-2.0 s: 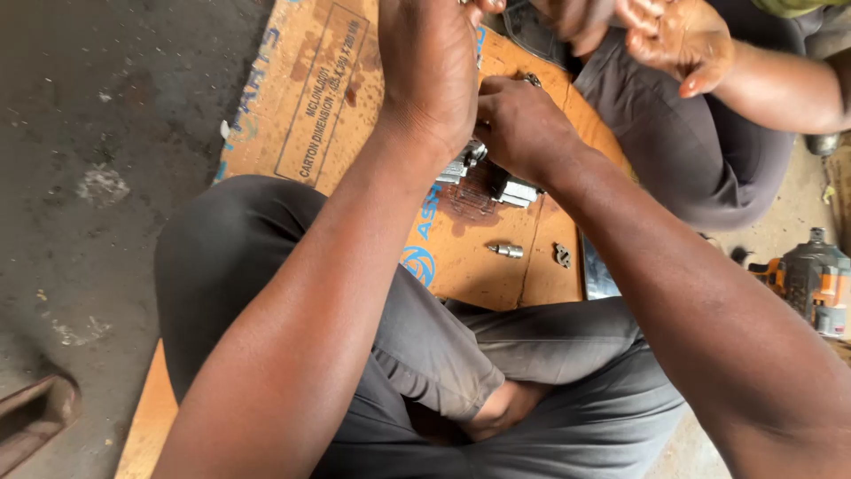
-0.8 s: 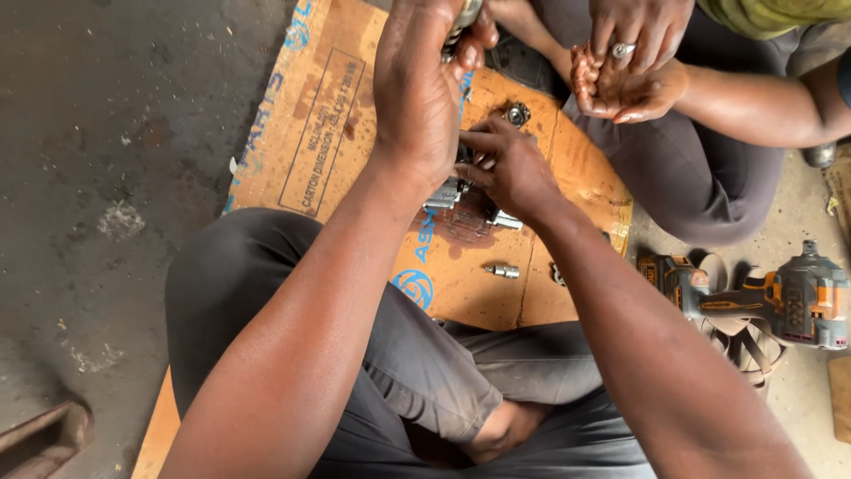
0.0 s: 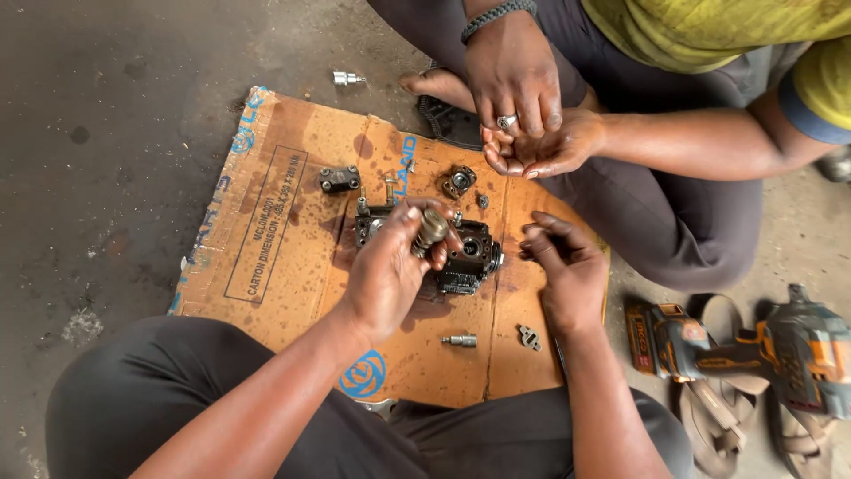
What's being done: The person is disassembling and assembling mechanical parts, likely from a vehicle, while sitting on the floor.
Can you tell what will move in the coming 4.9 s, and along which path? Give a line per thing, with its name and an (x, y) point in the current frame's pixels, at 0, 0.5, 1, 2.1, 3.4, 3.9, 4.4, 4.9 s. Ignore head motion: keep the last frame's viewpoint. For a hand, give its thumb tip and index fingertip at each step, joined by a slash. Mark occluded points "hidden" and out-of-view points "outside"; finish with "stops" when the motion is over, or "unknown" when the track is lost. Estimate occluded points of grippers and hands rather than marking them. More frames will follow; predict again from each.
metal plunger with coil spring: (429, 232) (435, 216) (424, 206) (416, 198) (403, 178) stops
chrome socket bit: (460, 341) (460, 341) (460, 341) (460, 341) (471, 245) (471, 248) (477, 235) (471, 244)
left hand: (410, 216)/(439, 215) (426, 212)/(445, 196) (419, 208)/(432, 188) (408, 195)/(425, 177) (392, 172)/(413, 155) (390, 173)/(412, 155) stops
right hand: (532, 234)/(534, 219) (511, 240)/(514, 228) (475, 258)/(472, 241) (478, 254)/(475, 238) (470, 258)/(461, 241) (473, 256)/(456, 247) (464, 253)/(480, 242) (474, 253)/(469, 236)

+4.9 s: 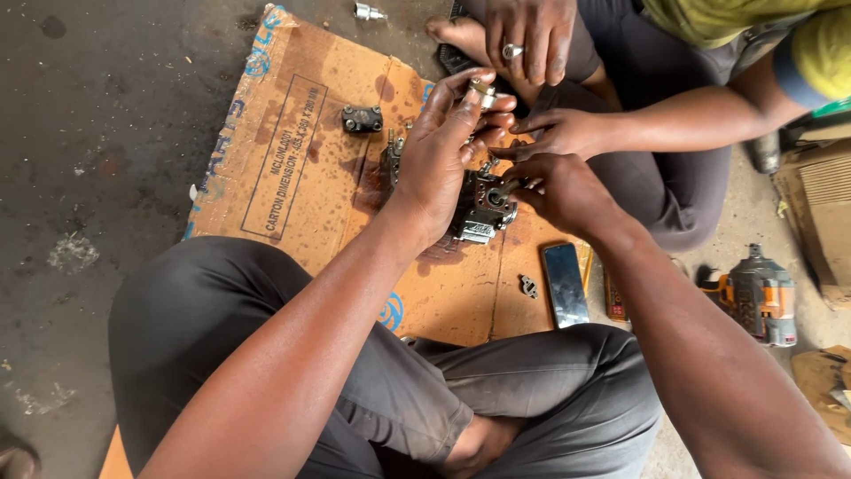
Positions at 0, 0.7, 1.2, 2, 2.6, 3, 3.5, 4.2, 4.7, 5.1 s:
metal plunger with coil spring: (483, 96) (480, 97) (479, 105) (486, 114) (490, 110) (486, 99) (477, 100) (485, 105) (485, 114) (484, 122)
black pump housing with open bore: (484, 209) (484, 209) (484, 209) (484, 209) (484, 209) (492, 187) (601, 203) (516, 191) (508, 209) (508, 209)
chrome socket bit: (504, 190) (514, 235) (496, 252) (508, 248) (456, 209) stops
left hand: (474, 94)/(489, 76) (472, 91)/(490, 77) (473, 95)/(488, 79) (481, 100)/(496, 85) (487, 95)/(500, 80) (479, 88)/(490, 71) (467, 92)/(484, 76) (478, 95)/(492, 79) (478, 103)/(493, 90) (482, 105)/(495, 100)
right hand: (510, 197)/(505, 181) (509, 246)/(504, 234) (493, 222)/(523, 218) (508, 249)/(516, 245) (506, 219)/(538, 199) (478, 182)/(508, 171) (628, 182)/(608, 170) (524, 171)/(522, 177) (558, 189)/(542, 182) (606, 189)/(577, 200)

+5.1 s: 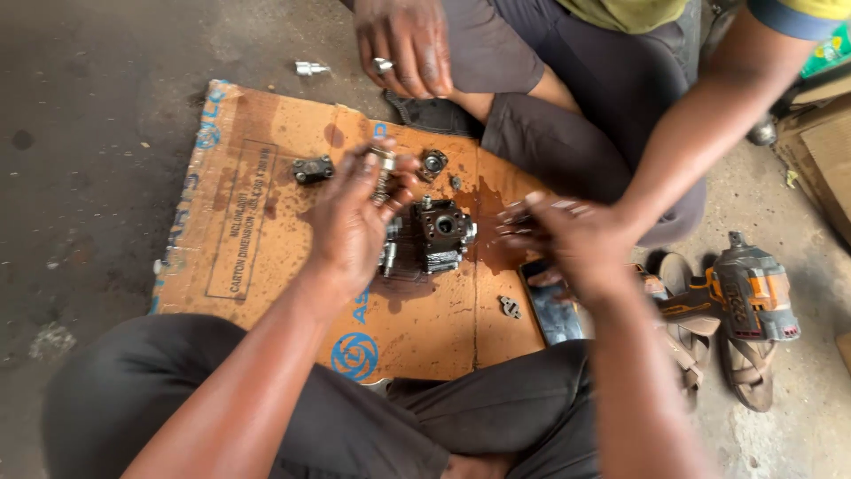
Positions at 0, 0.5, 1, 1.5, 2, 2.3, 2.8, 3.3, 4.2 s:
metal plunger with coil spring: (382, 172) (415, 204) (428, 210) (438, 227) (438, 216) (450, 226) (464, 236) stops
left hand: (373, 157)/(390, 147) (401, 181)/(430, 179) (416, 192)/(437, 179) (432, 210)/(443, 199) (424, 197)/(451, 194) (443, 208)/(454, 212) (453, 221)/(457, 223) (459, 225)/(465, 227) (460, 227)/(464, 232)
right hand: (538, 207)/(517, 220) (561, 51)/(536, 86) (447, 195)/(433, 180) (454, 249)/(460, 213) (502, 243)/(510, 213) (462, 225)/(462, 201) (482, 234)/(478, 209) (486, 226)/(482, 219) (492, 241)/(483, 225)

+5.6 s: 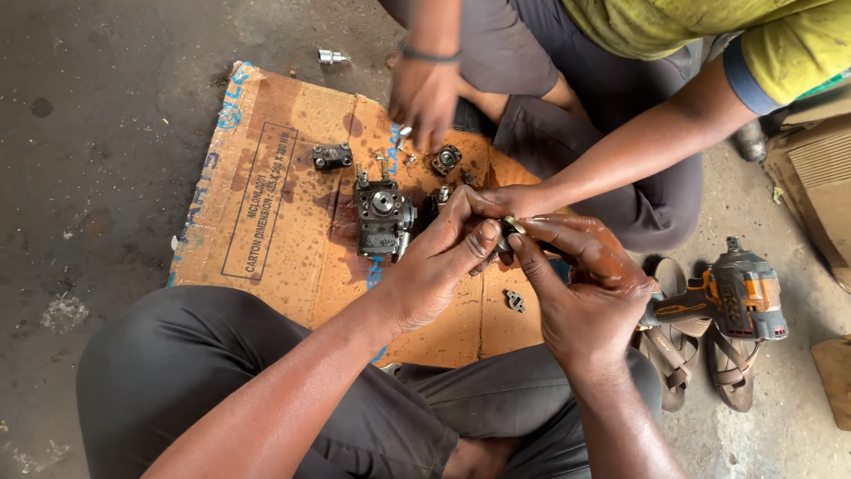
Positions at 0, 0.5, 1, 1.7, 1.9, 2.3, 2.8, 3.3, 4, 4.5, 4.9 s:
metal plunger with coil spring: (505, 234) (501, 238) (494, 240) (443, 222) (451, 220) (471, 199) (454, 184) (596, 97) stops
left hand: (491, 225)/(503, 224) (502, 236)/(501, 222) (486, 221)/(493, 224) (422, 199)/(443, 209) (423, 202)/(439, 209) (427, 196)/(425, 188) (417, 191)/(416, 173) (446, 215)/(437, 179) (439, 225)/(438, 201) stops
right hand: (522, 241)/(530, 222) (525, 247)/(532, 227) (506, 258)/(513, 245) (517, 242)/(520, 231) (499, 241)/(501, 229) (514, 230)/(519, 223) (529, 220)/(525, 220) (512, 229)/(509, 226) (498, 231)/(497, 228) stops

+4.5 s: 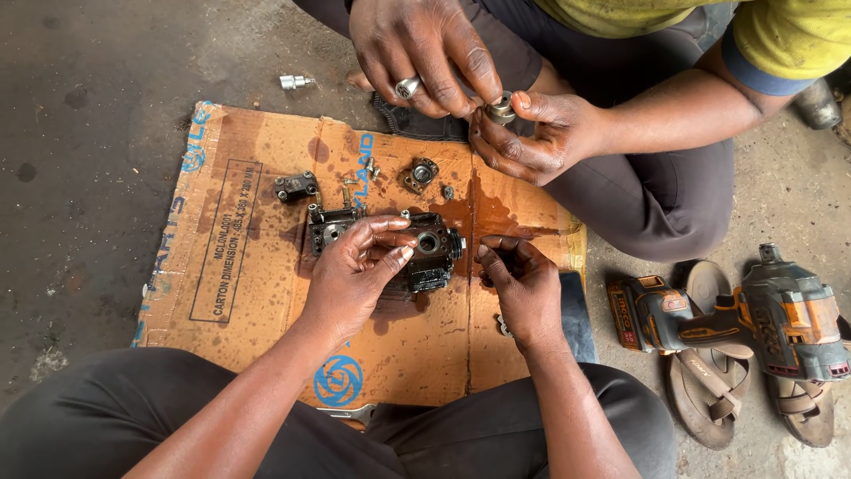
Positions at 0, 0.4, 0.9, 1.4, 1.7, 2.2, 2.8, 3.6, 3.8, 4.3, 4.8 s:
metal pump head with bolt holes: (420, 174) (420, 174) (420, 174) (420, 174) (420, 174) (420, 174) (420, 174) (419, 167) (394, 171) (419, 301) (430, 281)
left hand: (407, 255)/(408, 228) (406, 256)/(407, 230) (407, 256)/(408, 228) (404, 256)/(407, 228) (403, 254)/(404, 226) (403, 252)/(401, 226) (378, 229)/(362, 190) (423, 198)/(416, 151) (402, 200)/(401, 151) (413, 322)/(416, 273) (415, 301)/(417, 261)
right hand: (482, 253)/(484, 245) (483, 254)/(485, 246) (483, 253)/(483, 246) (483, 254)/(484, 247) (483, 254)/(483, 248) (482, 253)/(482, 246) (477, 261)/(481, 246) (477, 252)/(480, 242) (477, 254)/(476, 242) (448, 278)/(432, 291) (467, 262)/(447, 273)

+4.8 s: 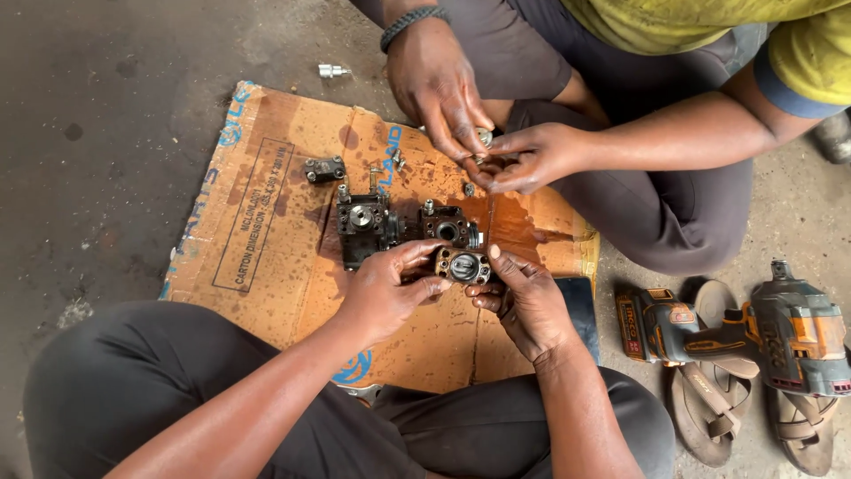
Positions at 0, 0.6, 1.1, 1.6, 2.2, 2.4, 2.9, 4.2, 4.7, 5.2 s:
metal pump head with bolt holes: (461, 266) (466, 264) (471, 266) (497, 292) (489, 288) (488, 291) (487, 293) (498, 283) stops
left hand: (445, 284)/(449, 247) (446, 282)/(452, 246) (452, 285)/(454, 243) (469, 306)/(484, 259) (465, 281)/(482, 254) (465, 289)/(478, 257) (462, 290)/(479, 260) (469, 296)/(479, 264) (475, 293)/(481, 252) (470, 288)/(474, 256)
right hand: (498, 251)/(477, 261) (500, 245)/(478, 256) (503, 254)/(482, 268) (537, 283)/(507, 297) (523, 297)/(500, 297) (519, 301)/(499, 299) (518, 304)/(495, 303) (484, 307)/(513, 282) (484, 301)/(512, 269) (478, 302)/(514, 276)

